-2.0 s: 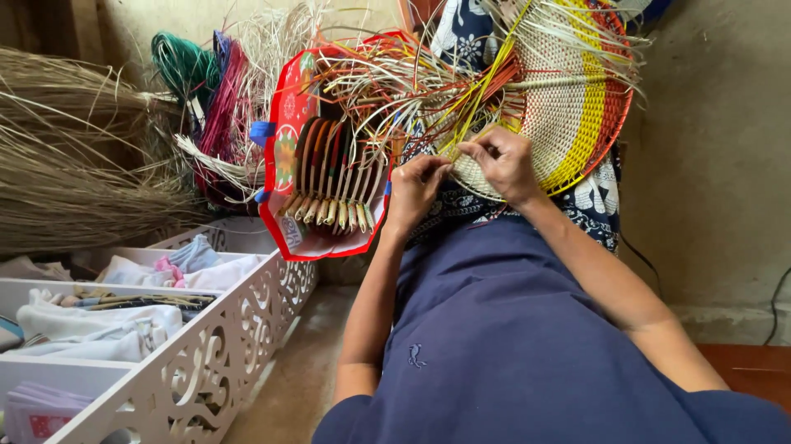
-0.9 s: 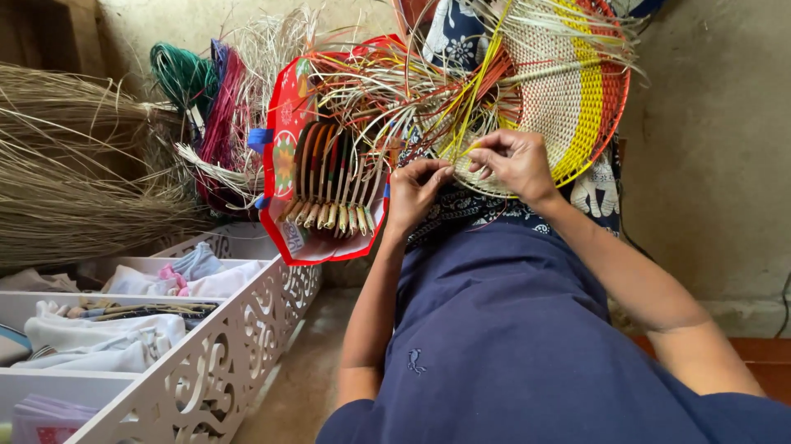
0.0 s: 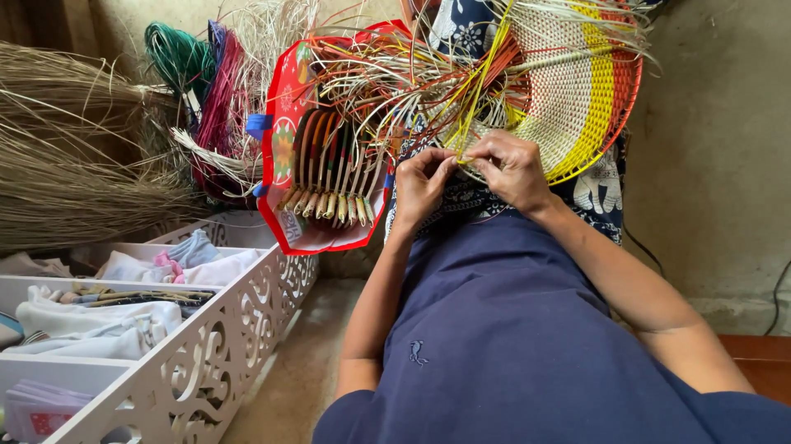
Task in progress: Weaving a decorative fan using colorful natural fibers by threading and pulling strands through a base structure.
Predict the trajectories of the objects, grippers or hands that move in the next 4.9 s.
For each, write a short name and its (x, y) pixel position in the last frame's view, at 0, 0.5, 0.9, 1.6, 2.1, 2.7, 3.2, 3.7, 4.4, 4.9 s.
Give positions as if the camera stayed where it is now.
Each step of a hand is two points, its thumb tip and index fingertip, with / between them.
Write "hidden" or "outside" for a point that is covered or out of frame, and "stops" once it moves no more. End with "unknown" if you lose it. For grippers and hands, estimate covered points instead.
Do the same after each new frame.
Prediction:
left hand: (457, 161)/(457, 157) (459, 158)/(457, 155) (459, 155)/(456, 153) (458, 155)/(456, 153) (460, 156)/(458, 153) (463, 157)/(462, 154) (461, 156)/(460, 152) (464, 160)/(462, 156) (471, 161)/(466, 159) (473, 165)/(470, 160)
right hand: (466, 157)/(465, 157) (462, 160)/(473, 162) (464, 166)/(468, 157) (468, 164)/(480, 148) (459, 163)/(466, 162) (467, 142)/(470, 132) (475, 142)/(467, 141) (473, 157)/(473, 155) (472, 164)/(473, 164) (491, 113)/(493, 117)

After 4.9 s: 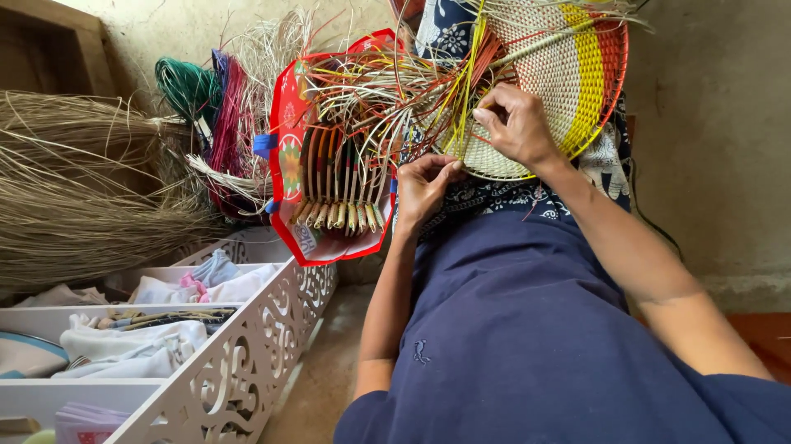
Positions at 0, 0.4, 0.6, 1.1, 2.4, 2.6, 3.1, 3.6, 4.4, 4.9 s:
partly woven cream, yellow and red fiber fan: (530, 65) (531, 65) (531, 65) (535, 70) (537, 77) (535, 75) (530, 73) (528, 72) (510, 80) (519, 78)
left hand: (463, 164)/(459, 159) (463, 165)/(459, 161) (463, 169)/(461, 162) (458, 175)/(457, 172) (447, 168)/(433, 163) (448, 167)/(439, 160) (445, 164)/(439, 160) (442, 166)/(435, 164) (436, 172)/(428, 169) (453, 178)/(452, 168)
right hand: (475, 111)/(477, 114) (472, 147)/(479, 143) (462, 168)/(462, 160) (463, 170)/(463, 168) (453, 185)/(471, 180) (452, 184)/(468, 184) (451, 183)/(458, 174) (450, 179)/(456, 177) (443, 179)/(451, 182) (447, 169)/(455, 172)

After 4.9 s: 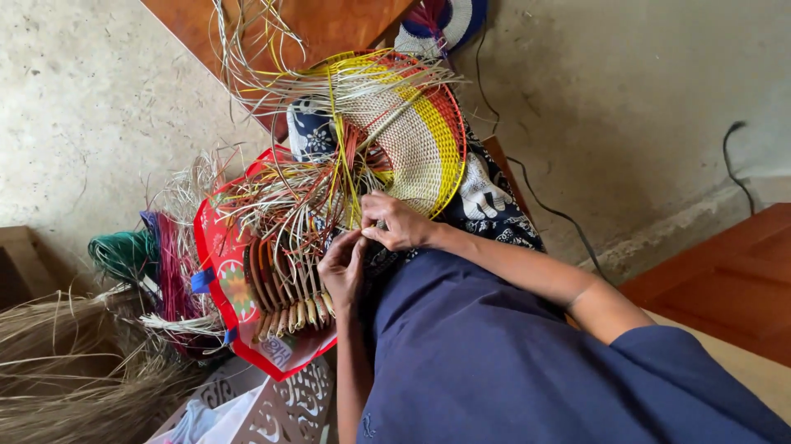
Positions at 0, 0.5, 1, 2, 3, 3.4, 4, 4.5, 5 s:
partly woven cream, yellow and red fiber fan: (383, 137) (381, 136) (396, 132) (391, 122) (390, 127) (392, 156) (403, 172) (399, 161) (403, 149)
left hand: (366, 238)/(360, 231) (366, 238)/(363, 234) (373, 230)/(370, 226) (377, 226)/(374, 219) (362, 219)/(367, 223) (345, 238)/(347, 248) (322, 245)/(330, 247) (333, 91)/(334, 101) outside
right hand: (360, 230)/(369, 230) (361, 229)/(371, 228) (370, 222)/(378, 221) (366, 164)/(369, 171) (366, 215)/(378, 212) (374, 156)/(385, 163) (424, 66)/(408, 62) (418, 65)/(404, 58) (422, 50)/(408, 50)

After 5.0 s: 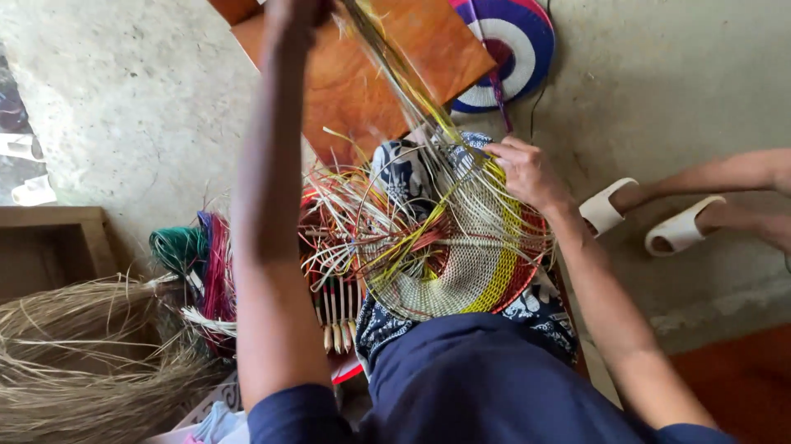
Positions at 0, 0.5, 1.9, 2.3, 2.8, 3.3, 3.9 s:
partly woven cream, yellow and red fiber fan: (460, 234) (454, 237) (447, 239) (442, 238) (438, 237) (447, 238) (444, 239)
left hand: (379, 51)/(395, 57) (421, 189)/(424, 184) (428, 204)/(429, 203) (432, 208)/(431, 205) (433, 201)/(429, 201) (430, 202)/(428, 205) (434, 204)/(432, 209)
right hand: (500, 157)/(485, 153) (488, 159)/(477, 153) (445, 209)/(452, 209) (432, 198)/(431, 205) (412, 181)/(415, 172) (451, 209)/(464, 212) (435, 185)/(434, 191)

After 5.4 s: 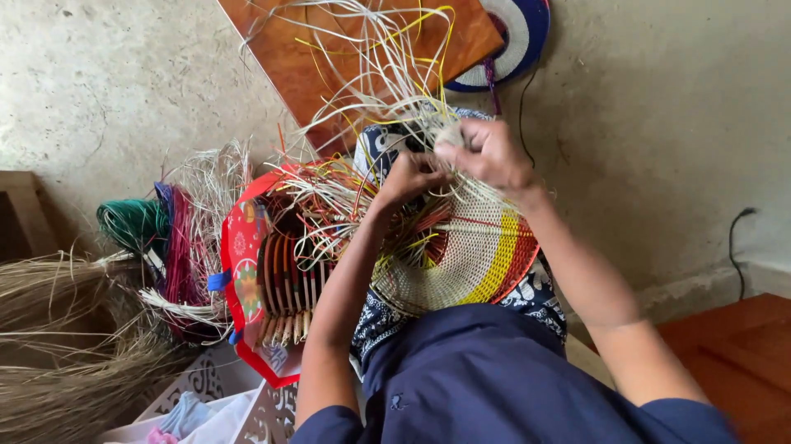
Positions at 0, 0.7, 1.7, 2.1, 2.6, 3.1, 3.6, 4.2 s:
right hand: (433, 153)/(442, 158) (444, 169)/(462, 165) (444, 167)/(445, 168) (451, 181)/(467, 170) (456, 181)/(462, 173) (451, 148)/(462, 155) (473, 192)/(482, 184) (470, 172)/(488, 179)

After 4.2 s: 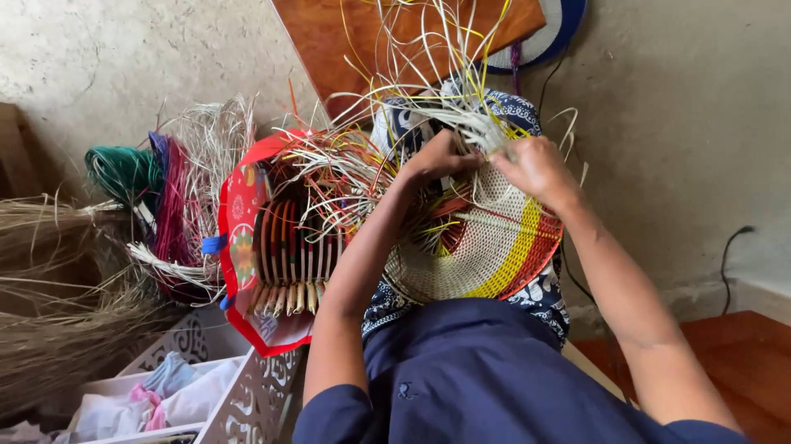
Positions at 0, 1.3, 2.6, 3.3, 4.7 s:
left hand: (486, 166)/(478, 165) (487, 168)/(477, 155) (495, 164)/(479, 160) (493, 160)/(485, 143) (496, 149)/(487, 148)
right hand: (493, 161)/(508, 170) (500, 169)/(525, 170) (494, 152)/(506, 154) (496, 169)/(528, 174) (491, 160)/(502, 155)

